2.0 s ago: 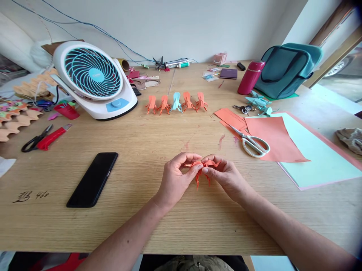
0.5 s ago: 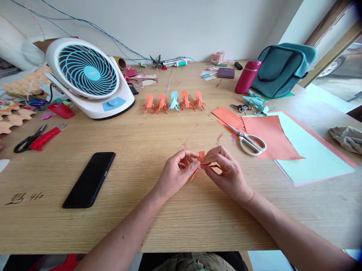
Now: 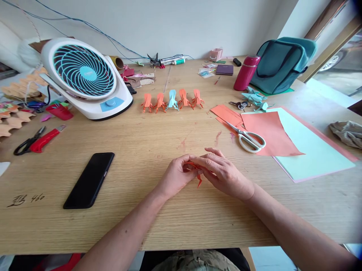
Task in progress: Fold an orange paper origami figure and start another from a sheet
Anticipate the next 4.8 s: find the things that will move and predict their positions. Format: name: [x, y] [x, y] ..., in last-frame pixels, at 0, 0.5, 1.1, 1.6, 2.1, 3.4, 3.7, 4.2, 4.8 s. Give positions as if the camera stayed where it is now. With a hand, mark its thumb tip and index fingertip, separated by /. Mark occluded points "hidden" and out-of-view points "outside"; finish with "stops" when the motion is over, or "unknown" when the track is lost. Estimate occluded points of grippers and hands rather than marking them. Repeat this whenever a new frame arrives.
orange origami figure: [197, 170] [194, 153] [206, 152] [207, 153] [207, 153] [189, 155] [190, 155] [190, 155] [198, 149]
left hand: [206, 171]/[201, 166] [195, 157]/[187, 155] [201, 163]/[194, 155] [195, 160]/[195, 157] [196, 160]/[195, 165] [193, 156]/[189, 159] [193, 158]/[190, 159] [194, 156]/[190, 160] [200, 159]/[198, 159]
right hand: [202, 168]/[187, 160] [213, 147]/[211, 138] [204, 155]/[203, 155] [205, 154]/[203, 156] [205, 156]/[202, 157] [199, 163]/[203, 165] [199, 163]/[205, 166] [199, 165]/[204, 170] [206, 157]/[210, 163]

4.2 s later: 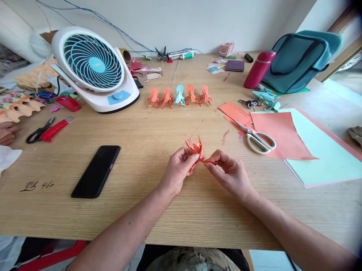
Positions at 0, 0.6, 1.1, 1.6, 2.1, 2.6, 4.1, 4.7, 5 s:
orange origami figure: [197, 152] [205, 147] [205, 147] [207, 147] [204, 151] [203, 150] [205, 149] stops
left hand: [201, 154]/[197, 157] [208, 157]/[205, 157] [209, 158]/[203, 158] [208, 159]/[208, 156] [206, 156]/[205, 159] [209, 158]/[206, 160] [207, 162]/[204, 165] [206, 160]/[204, 157] [209, 159]/[207, 160]
right hand: [206, 163]/[211, 168] [213, 155]/[217, 162] [213, 161]/[213, 162] [216, 160]/[215, 161] [212, 159]/[213, 162] [212, 159]/[212, 159] [213, 163]/[215, 165] [212, 158]/[217, 155] [211, 158]/[214, 154]

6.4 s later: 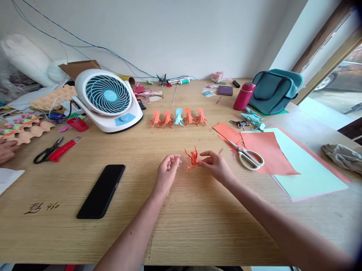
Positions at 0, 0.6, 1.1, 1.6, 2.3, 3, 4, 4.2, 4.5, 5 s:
left hand: [180, 158]/[181, 158] [179, 168]/[188, 158] [187, 165]/[194, 164] [187, 165]/[191, 165] [188, 165]/[192, 167] [188, 165]/[191, 167] [184, 167]/[193, 162] [184, 167]/[194, 161] [185, 166]/[193, 162] [180, 164]/[187, 160]
right hand: [198, 161]/[199, 157] [202, 158]/[200, 154] [199, 160]/[198, 160] [198, 159]/[197, 158] [198, 159]/[196, 157] [199, 160]/[195, 152] [197, 158]/[195, 150] [197, 156]/[196, 149] [199, 156]/[196, 148] [202, 152]/[200, 150]

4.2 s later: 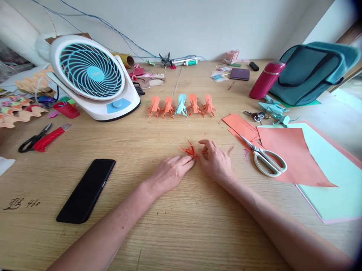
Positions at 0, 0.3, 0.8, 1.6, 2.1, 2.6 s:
left hand: [185, 167]/[197, 161] [186, 166]/[196, 161] [179, 163]/[188, 159] [178, 158]/[183, 154] [176, 157]/[183, 154] [174, 154]/[179, 151]
right hand: [201, 154]/[200, 145] [203, 154]/[200, 144] [208, 151]/[205, 147] [214, 148]/[209, 150] [202, 157]/[203, 155] [198, 156]/[196, 156]

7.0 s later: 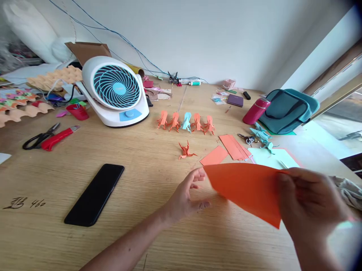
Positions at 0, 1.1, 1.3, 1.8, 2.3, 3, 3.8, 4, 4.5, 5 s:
large orange paper sheet: [249, 190] [215, 213] [215, 214] [210, 213] [202, 186] [192, 175] [216, 196] [216, 198] [235, 202] [227, 204]
short orange paper strip: [214, 157] [228, 159] stops
left hand: [214, 205]/[205, 170] [198, 209]/[208, 198] [198, 211]/[209, 199] [197, 203]/[206, 188] [193, 179]/[191, 180] [184, 171]/[180, 168] [198, 181]/[190, 169] [200, 182]/[189, 166] [196, 182]/[192, 170] [207, 208]/[214, 205]
right hand: [286, 179]/[287, 176] [224, 168]/[221, 161] [216, 167]/[212, 162] [206, 170]/[205, 169] [218, 183]/[214, 186] [229, 180]/[221, 171] [240, 191]/[236, 188] [236, 195]/[233, 194] [250, 196]/[245, 188] [244, 201]/[248, 194]

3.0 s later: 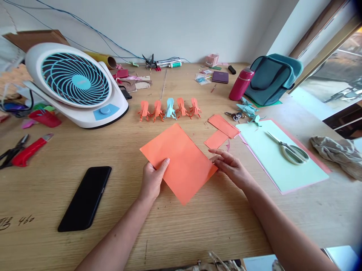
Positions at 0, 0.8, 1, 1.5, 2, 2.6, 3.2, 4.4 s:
large orange paper sheet: [179, 162] [203, 177] [203, 178] [218, 180] [212, 183] [185, 175] [179, 187] [177, 187]
left hand: [169, 160]/[167, 157] [184, 166]/[178, 157] [186, 167]/[176, 154] [183, 168]/[179, 157] [194, 190]/[201, 186] [164, 177]/[164, 170] [201, 205]/[206, 190] [184, 174]/[188, 164]
right hand: [215, 160]/[207, 152] [224, 167]/[219, 166] [221, 172]/[217, 172] [233, 171]/[226, 164] [228, 176]/[227, 169] [206, 174]/[207, 156] [204, 178]/[201, 161] [201, 179]/[206, 183]

